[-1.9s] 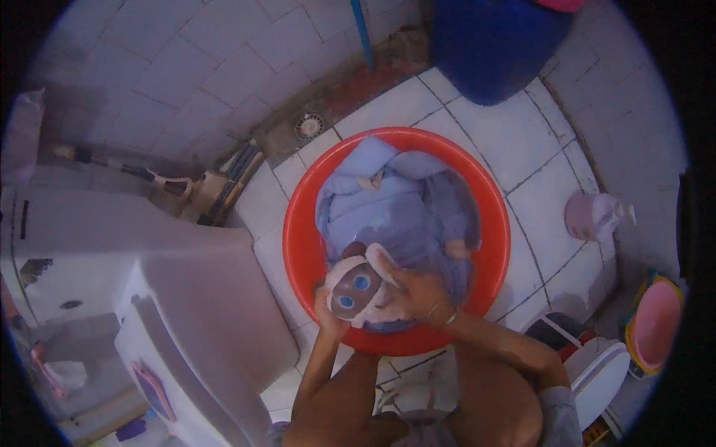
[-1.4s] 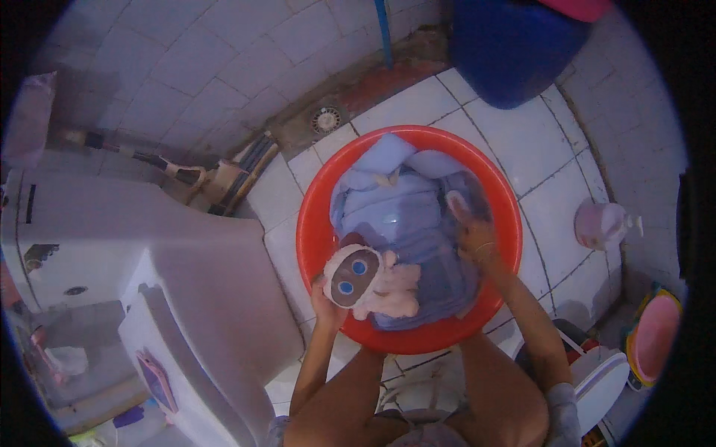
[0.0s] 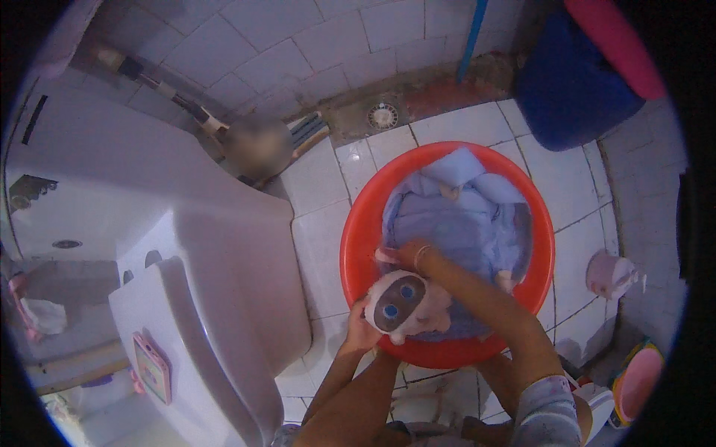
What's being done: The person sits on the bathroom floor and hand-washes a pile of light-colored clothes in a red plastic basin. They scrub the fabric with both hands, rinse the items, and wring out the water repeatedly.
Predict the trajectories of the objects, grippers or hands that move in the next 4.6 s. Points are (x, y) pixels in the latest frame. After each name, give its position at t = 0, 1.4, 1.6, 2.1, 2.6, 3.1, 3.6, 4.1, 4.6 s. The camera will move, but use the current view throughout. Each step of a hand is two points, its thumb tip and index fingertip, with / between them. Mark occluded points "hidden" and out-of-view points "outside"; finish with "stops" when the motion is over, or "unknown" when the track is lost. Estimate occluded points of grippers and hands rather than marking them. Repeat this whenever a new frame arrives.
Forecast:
pink plush toy with blue eyes: (409, 306) (402, 287) (404, 292) (400, 303) (403, 307) (399, 289) (396, 283) (401, 267) (400, 271)
small white scrub brush: (388, 257) (399, 262) (408, 294) (403, 268) (428, 278) (432, 287) (443, 287) (408, 282) (400, 283)
left hand: (365, 297)/(385, 287) (357, 275)/(375, 265) (354, 278)/(372, 269) (359, 280)/(374, 281) (358, 284)/(371, 288) (341, 272)/(355, 261) (357, 268)/(366, 254) (397, 265)/(407, 265) (385, 271)/(403, 267)
right hand: (399, 260)/(390, 246) (406, 290)/(407, 254) (412, 305)/(410, 271) (420, 292)/(417, 261) (429, 296)/(427, 269) (425, 308)/(434, 279) (448, 307)/(458, 280) (412, 306)/(421, 275) (412, 308)/(417, 276)

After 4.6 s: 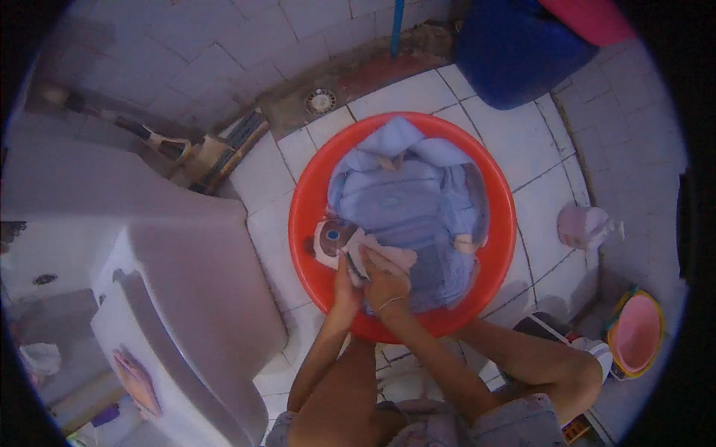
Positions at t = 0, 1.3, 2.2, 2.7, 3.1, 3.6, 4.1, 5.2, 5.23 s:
pink plush toy with blue eyes: (357, 250) (356, 255) (359, 257) (361, 259) (358, 257) (364, 272) (371, 280) (359, 287) (359, 287)
small white scrub brush: (358, 263) (385, 275) (392, 285) (407, 276) (378, 263) (422, 264) (432, 258) hidden hidden
left hand: (341, 253)/(360, 246) (342, 259)/(361, 248) (340, 258)/(360, 248) (345, 260)/(362, 251) (345, 254)/(362, 248) (366, 282)/(361, 274) (373, 275)/(391, 259) (418, 269)/(437, 232) (414, 271)/(432, 235)
right hand: (375, 286)/(373, 253) (389, 298)/(386, 266) (400, 305)/(395, 271) (415, 295)/(413, 265) (382, 278)/(387, 250) (426, 284)/(432, 257) (430, 273)/(444, 247) (444, 187)/(430, 195) (452, 187)/(434, 196)

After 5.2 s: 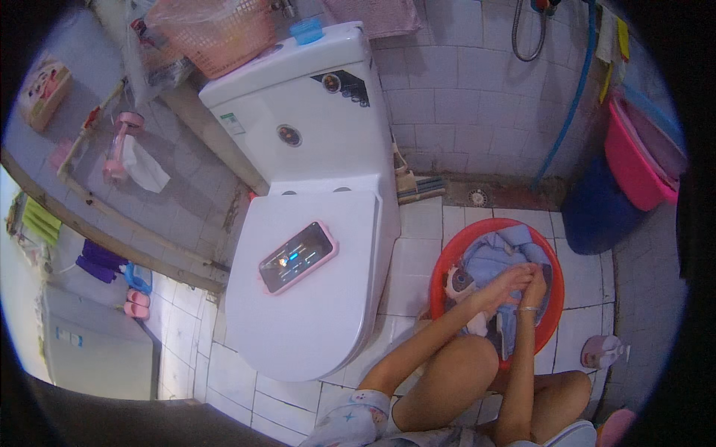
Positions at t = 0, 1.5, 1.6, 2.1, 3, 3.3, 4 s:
left hand: (525, 273)/(531, 271) (281, 372)/(281, 352) (309, 365)/(312, 345) (541, 321)/(555, 309) (534, 292)/(550, 282) (532, 309)/(548, 300) (529, 258)/(538, 248)
right hand: (539, 267)/(528, 270) (513, 312)/(511, 298) (525, 317)/(524, 301) (569, 329)/(571, 320) (572, 401)/(588, 387) (568, 388)/(582, 371) (524, 331)/(536, 311)

